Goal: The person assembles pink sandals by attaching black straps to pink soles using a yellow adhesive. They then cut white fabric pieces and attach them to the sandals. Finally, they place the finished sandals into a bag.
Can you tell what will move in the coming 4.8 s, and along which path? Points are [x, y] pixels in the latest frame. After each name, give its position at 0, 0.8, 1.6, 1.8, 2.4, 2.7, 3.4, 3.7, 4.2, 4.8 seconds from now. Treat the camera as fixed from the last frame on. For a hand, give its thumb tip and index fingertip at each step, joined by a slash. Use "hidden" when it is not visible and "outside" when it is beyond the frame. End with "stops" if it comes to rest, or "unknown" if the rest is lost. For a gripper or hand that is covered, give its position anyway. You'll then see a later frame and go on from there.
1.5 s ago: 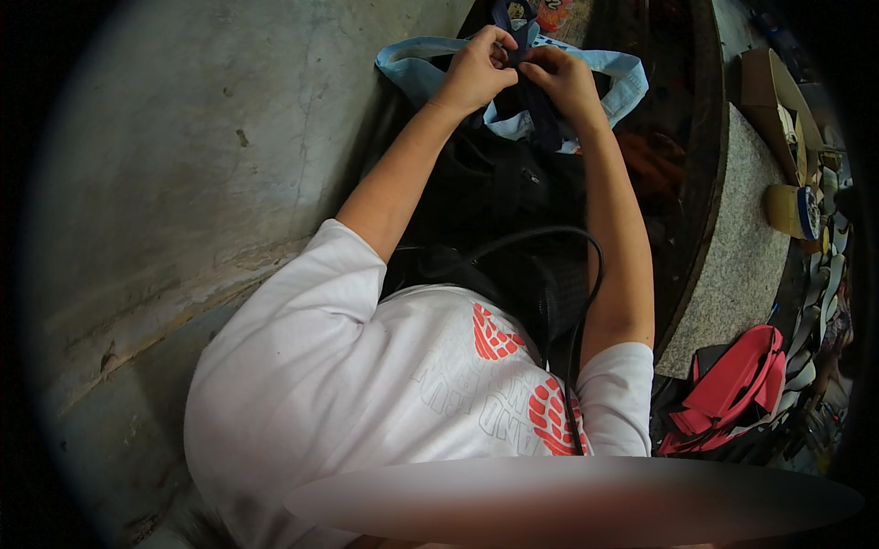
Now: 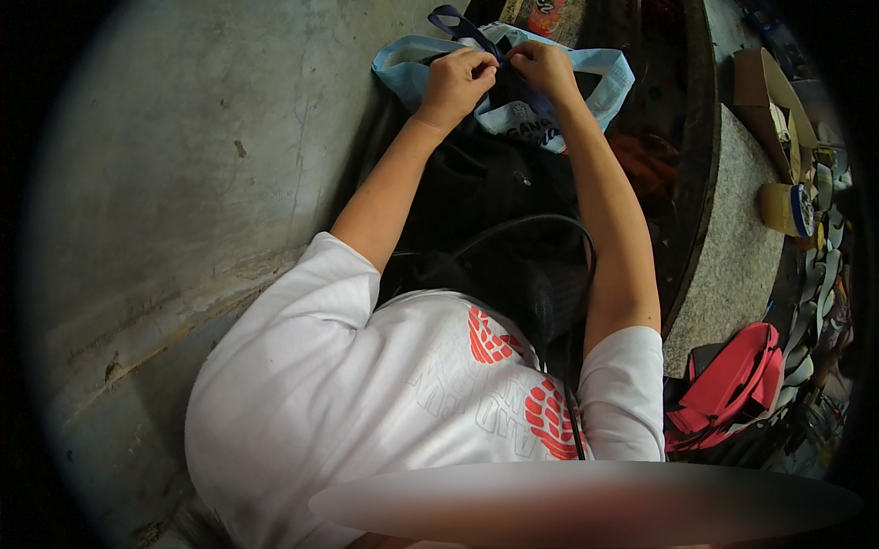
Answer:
left hand: [498, 70]/[497, 61] [507, 72]/[498, 73] [509, 72]/[509, 60] [500, 80]/[497, 69] [503, 68]/[507, 56] [497, 61]/[498, 53] [524, 72]/[516, 58] [509, 65]/[509, 63] [501, 67]/[506, 58] [497, 66]/[505, 57]
right hand: [507, 59]/[507, 52] [509, 64]/[510, 56] [515, 63]/[514, 62] [510, 62]/[510, 57] [511, 65]/[508, 58] [509, 53]/[507, 50] [527, 51]/[522, 63] [534, 53]/[526, 55] [515, 74]/[515, 65] [515, 61]/[511, 53]

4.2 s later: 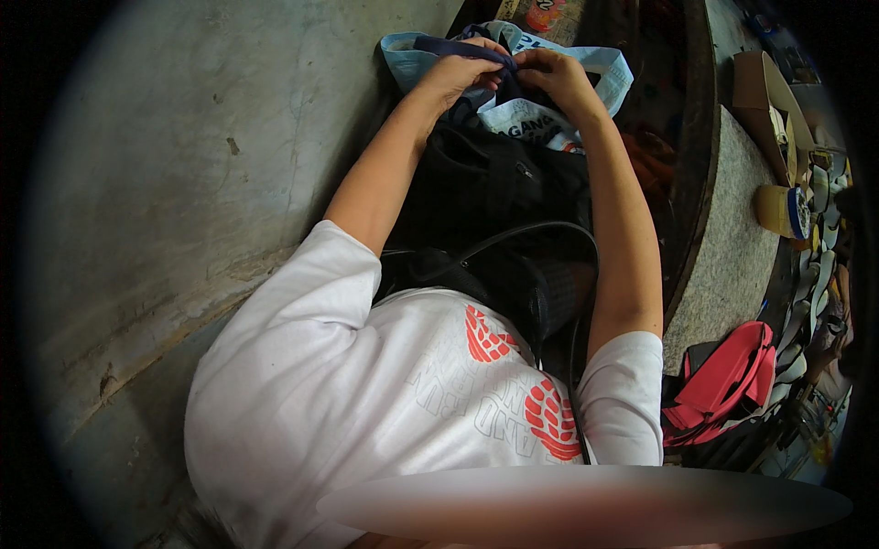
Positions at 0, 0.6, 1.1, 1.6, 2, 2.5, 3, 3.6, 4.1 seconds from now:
tied bundle of dark fabric pieces: hidden hidden hidden hidden hidden [567, 108] [567, 108] [567, 108] [541, 109]
left hand: [500, 64]/[506, 55] [496, 64]/[504, 55] [504, 68]/[513, 57] [510, 66]/[512, 61] [476, 42]/[479, 37] [442, 47]/[437, 21] [573, 80]/[584, 46] [458, 121]/[457, 111] [484, 125]/[481, 62]
right hand: [514, 72]/[514, 62] [515, 59]/[510, 51] [536, 47]/[528, 52] [534, 57]/[532, 49] [577, 54]/[578, 62] [568, 125]/[582, 102] [555, 178]/[558, 172] [540, 148]/[535, 95] [549, 157]/[531, 104]

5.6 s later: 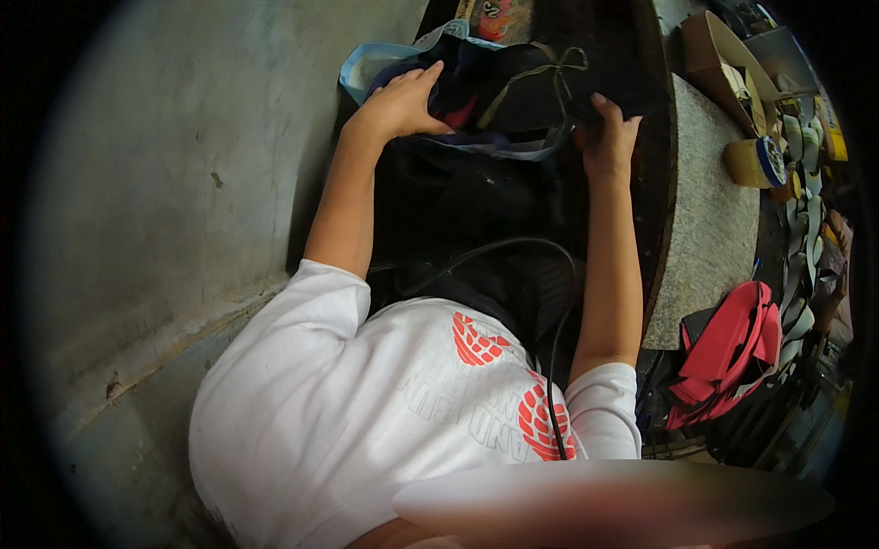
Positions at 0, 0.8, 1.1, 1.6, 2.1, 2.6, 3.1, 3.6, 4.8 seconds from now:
light blue tote bag with navy handles: [439, 93] [494, 86] stops
tied bundle of dark fabric pieces: [556, 91] [792, 287] [742, 275] [740, 279] [730, 270] [732, 260] [730, 248] [754, 264] [725, 259]
left hand: [443, 131]/[437, 63] [641, 176]/[664, 144] [713, 182]/[688, 177] [708, 225]/[664, 175] [710, 255]/[677, 191] [710, 229]/[706, 195] [723, 184]/[717, 165] [716, 361]/[703, 335] [723, 228]/[744, 194]
right hand: [590, 96]/[616, 81] [784, 289]/[822, 318] [672, 258]/[734, 228] [704, 284]/[750, 275] [671, 324]/[695, 312] [704, 331]/[732, 324] [704, 305]/[749, 294] [680, 376]/[749, 296] [667, 309]/[702, 289]

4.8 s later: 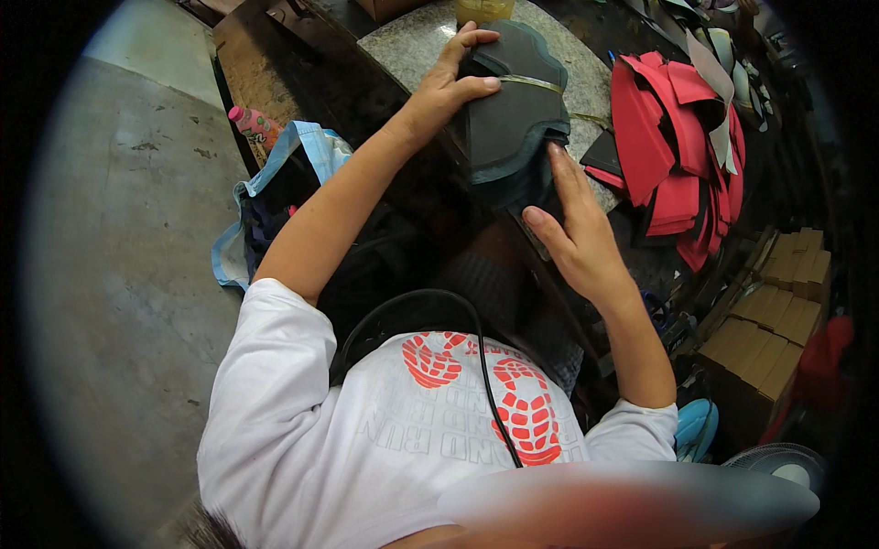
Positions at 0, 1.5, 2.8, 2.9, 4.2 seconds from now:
tied bundle of dark fabric pieces: [514, 113] [536, 110] stops
blue jar lid: outside outside outside outside [521, 68]
left hand: [500, 87]/[495, 36] [491, 40]/[475, 13] outside outside [545, 89]/[501, 40]
right hand: [527, 209]/[554, 150] [620, 83]/[614, 46] [577, 12]/outside [581, 19]/outside [685, 82]/[692, 60]

